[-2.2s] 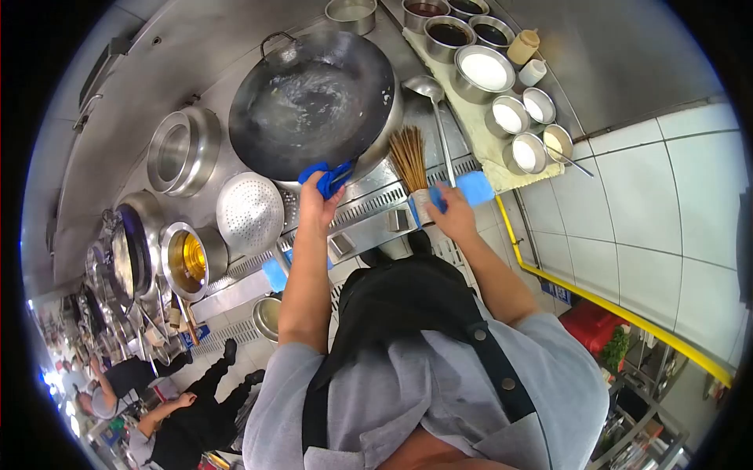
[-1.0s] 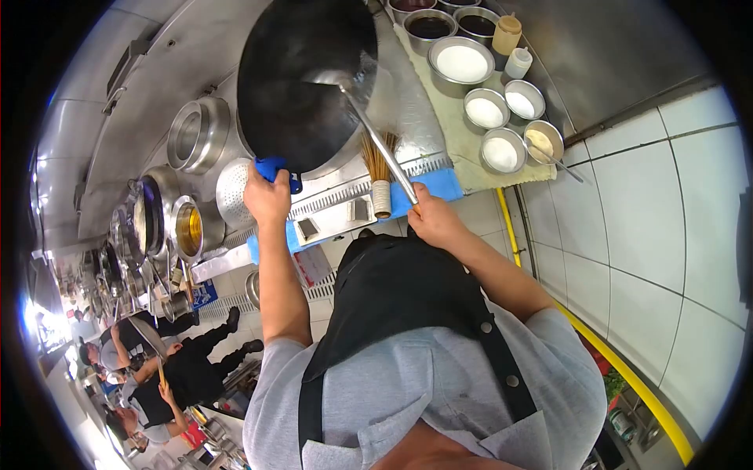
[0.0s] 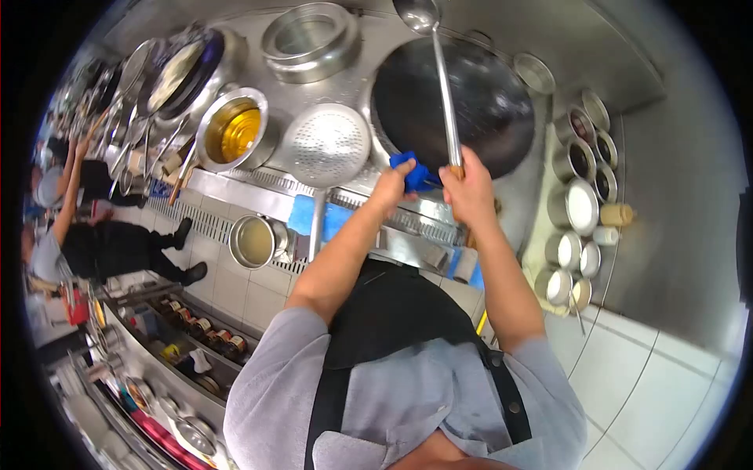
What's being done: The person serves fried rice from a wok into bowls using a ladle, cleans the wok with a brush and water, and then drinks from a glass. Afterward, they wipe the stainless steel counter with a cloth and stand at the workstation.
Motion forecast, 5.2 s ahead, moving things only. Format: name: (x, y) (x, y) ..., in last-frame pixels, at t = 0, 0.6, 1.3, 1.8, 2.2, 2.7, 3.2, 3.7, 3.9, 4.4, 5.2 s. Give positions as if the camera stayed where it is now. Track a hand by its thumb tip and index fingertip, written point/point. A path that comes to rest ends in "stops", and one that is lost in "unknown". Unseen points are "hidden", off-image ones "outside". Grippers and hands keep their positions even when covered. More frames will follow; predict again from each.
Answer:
long steel ladle with wooden grip: (442, 82) (294, 48) (428, 139) (525, 187) (519, 239) (518, 248) stops
folded dark blue cloth: (414, 172) (305, 212) (380, 206) (431, 256) (427, 257) (356, 264) (358, 252) (391, 219) (404, 193) (428, 173) (426, 177)
bamboo wok brush: (468, 241) (468, 241) (468, 241) (468, 241) (468, 241) (473, 247) (486, 259) (441, 91) (453, 138) (453, 134) (501, 210)
left hand: (414, 163)/(414, 165) (314, 211)/(313, 198) (382, 193)/(393, 203) (424, 240)/(428, 240) (424, 243)/(425, 243) (353, 252)/(358, 249) (355, 241)/(362, 237) (387, 210)/(392, 209) (389, 175)/(403, 183) (435, 168)/(431, 172) (426, 166)/(429, 171)
right hand: (442, 170)/(447, 150) (294, 57)/(295, 60) (409, 194)/(407, 196) (500, 278)/(520, 256) (496, 302)/(514, 289) (466, 292)/(477, 268) (493, 299)/(505, 274) (451, 123)/(459, 104) (482, 169)/(477, 143) (484, 164)/(479, 137) (475, 251)/(505, 237)

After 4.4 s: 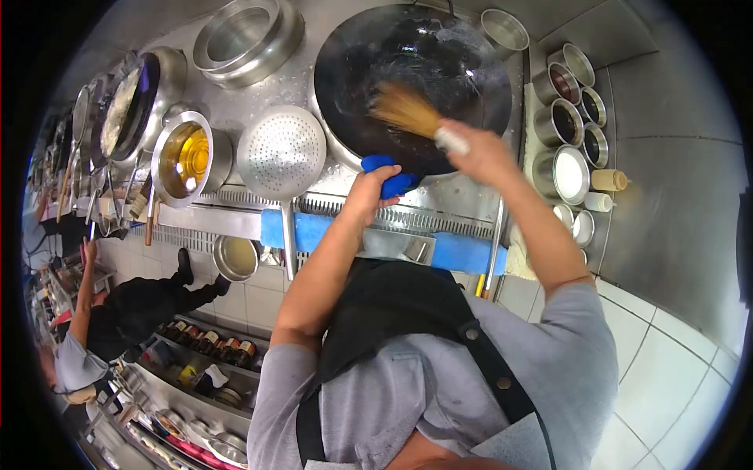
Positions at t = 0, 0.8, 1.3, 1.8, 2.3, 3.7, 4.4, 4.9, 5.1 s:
black wok: (412, 89) (413, 92) (414, 91) (412, 93) (454, 82) (413, 86) stops
long steel ladle with wooden grip: (498, 229) (498, 229) (498, 229) (498, 229) (498, 229) (493, 259) (217, 64) (196, 82) (212, 53)
folded dark blue cloth: (391, 175) (390, 171) (389, 170) (379, 186) (398, 181) (329, 234) (321, 235) stops
bamboo wok brush: (416, 117) (479, 188) (463, 215) (463, 171) (414, 133) (463, 195) stops
left hand: (398, 168)/(395, 169) (389, 164)/(394, 166) (391, 158)/(397, 159) (388, 184)/(383, 180) (412, 188)/(392, 165) (333, 237)/(319, 215) (281, 270)/(255, 250) (354, 370)/(352, 374) (318, 347)/(314, 351)
right hand: (455, 153)/(445, 121) (455, 247)/(486, 230) (462, 270)/(478, 248) (495, 270)/(514, 237) (456, 221)/(470, 185) (471, 298)/(479, 298) (258, 70)/(260, 70) (236, 54)/(233, 61) (249, 42)/(245, 47)

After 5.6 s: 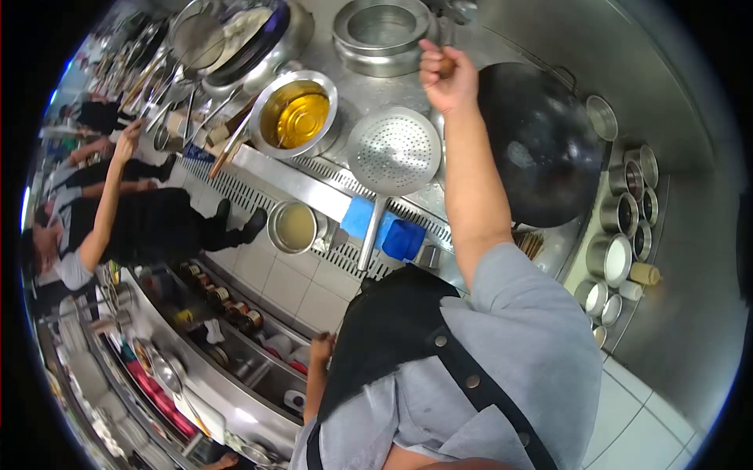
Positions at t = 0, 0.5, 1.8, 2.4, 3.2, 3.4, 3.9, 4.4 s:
long steel ladle with wooden grip: (449, 29) (393, 36) (395, 31) (416, 26) (559, 205) (571, 275) (543, 287) (543, 287)
left hand: (332, 334)/(329, 332) (327, 319)/(323, 317) (335, 341)/(329, 338) (326, 321)/(323, 319) (300, 328)/(302, 326) (307, 333)/(308, 326) (362, 323)/(356, 315) (370, 390)/(365, 389)
right hand: (447, 47)/(426, 45) (379, 59)/(382, 61) (388, 55)/(389, 59) (423, 35)/(424, 45) (513, 276)/(539, 257) (519, 336)/(543, 328) (479, 334)/(492, 320) (467, 275)/(461, 273)

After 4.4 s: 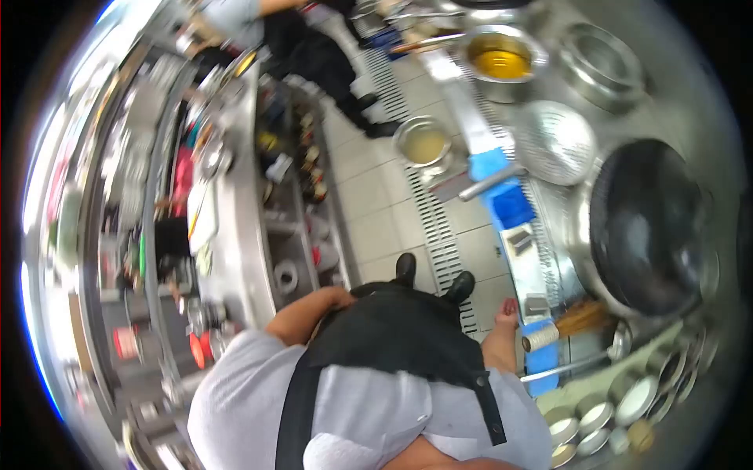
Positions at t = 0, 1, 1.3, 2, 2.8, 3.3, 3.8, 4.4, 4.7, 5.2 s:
glass mug of dark drink: hidden (249, 348) (249, 348) (249, 348) (249, 348) (248, 348) (213, 308) (141, 189) (147, 146) (131, 150)
left hand: (356, 311)/(353, 308) (318, 306)/(318, 307) (265, 308)/(263, 306) (249, 315)/(249, 313) (225, 399)/(224, 402) (165, 393)/(163, 399) (165, 393)/(167, 399) (165, 402)/(177, 417) (161, 398)/(168, 406) (164, 400)/(175, 412)
right hand: (517, 305)/(514, 298) (394, 251)/(398, 245) (348, 247)/(345, 242) (320, 182)/(321, 181) (243, 331)/(243, 326) (246, 345)/(254, 343) (209, 301)/(219, 298) (132, 173)/(149, 157) (132, 136)/(152, 116) (127, 139)/(132, 125)

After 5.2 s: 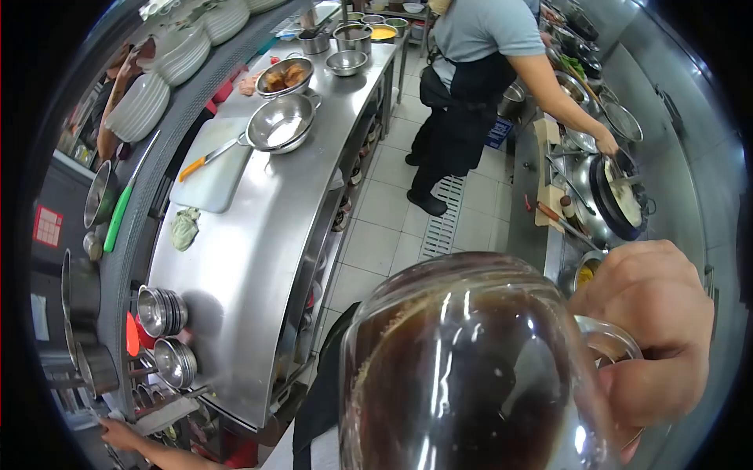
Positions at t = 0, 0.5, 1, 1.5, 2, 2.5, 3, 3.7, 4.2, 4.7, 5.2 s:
glass mug of dark drink: (471, 370) (300, 345) (335, 317) hidden hidden hidden hidden hidden hidden hidden hidden
pale green wiping cloth: (185, 228) (185, 228) (185, 228) (185, 228) (185, 228) (185, 228) (185, 228) (185, 228) (185, 228) (185, 228) (217, 253)
left hand: (98, 412)/(106, 423) (98, 419)/(108, 431) (96, 419)/(103, 427) (100, 429)/(93, 423) (100, 422)/(109, 432) (104, 418)/(112, 432) (200, 306)/(181, 298) (194, 242)/(185, 232) (285, 256)/(267, 249) (289, 255)/(269, 249) (230, 273)/(211, 269)
right hand: (549, 390)/(586, 348) (375, 360)/(385, 325) (349, 320)/(354, 320) (290, 338)/(293, 338) (301, 340)/(304, 334) (469, 303)/(472, 300) (426, 320)/(424, 320) (407, 276)/(409, 270) (416, 235)/(416, 233) (416, 228)/(415, 226) (406, 266)/(406, 264)

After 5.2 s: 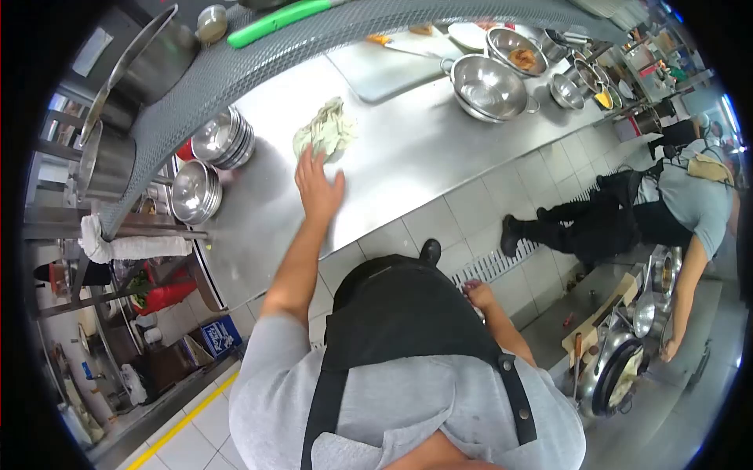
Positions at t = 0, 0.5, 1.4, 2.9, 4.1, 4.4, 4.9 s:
pale green wiping cloth: (325, 130) (353, 150) (407, 128) (214, 285) (353, 119) (430, 165) (517, 118)
left hand: (338, 172)/(324, 152) (392, 156)/(381, 137) (453, 118)/(446, 99) (209, 280)/(199, 287) (385, 121)/(378, 100) (461, 174)/(466, 149) (554, 131)/(550, 109)
right hand: (463, 287)/(463, 284) (467, 304)/(465, 302) (510, 287)/(509, 285) (432, 260)/(430, 254) (465, 325)/(467, 324) (470, 280)/(470, 279) (494, 325)/(492, 325)

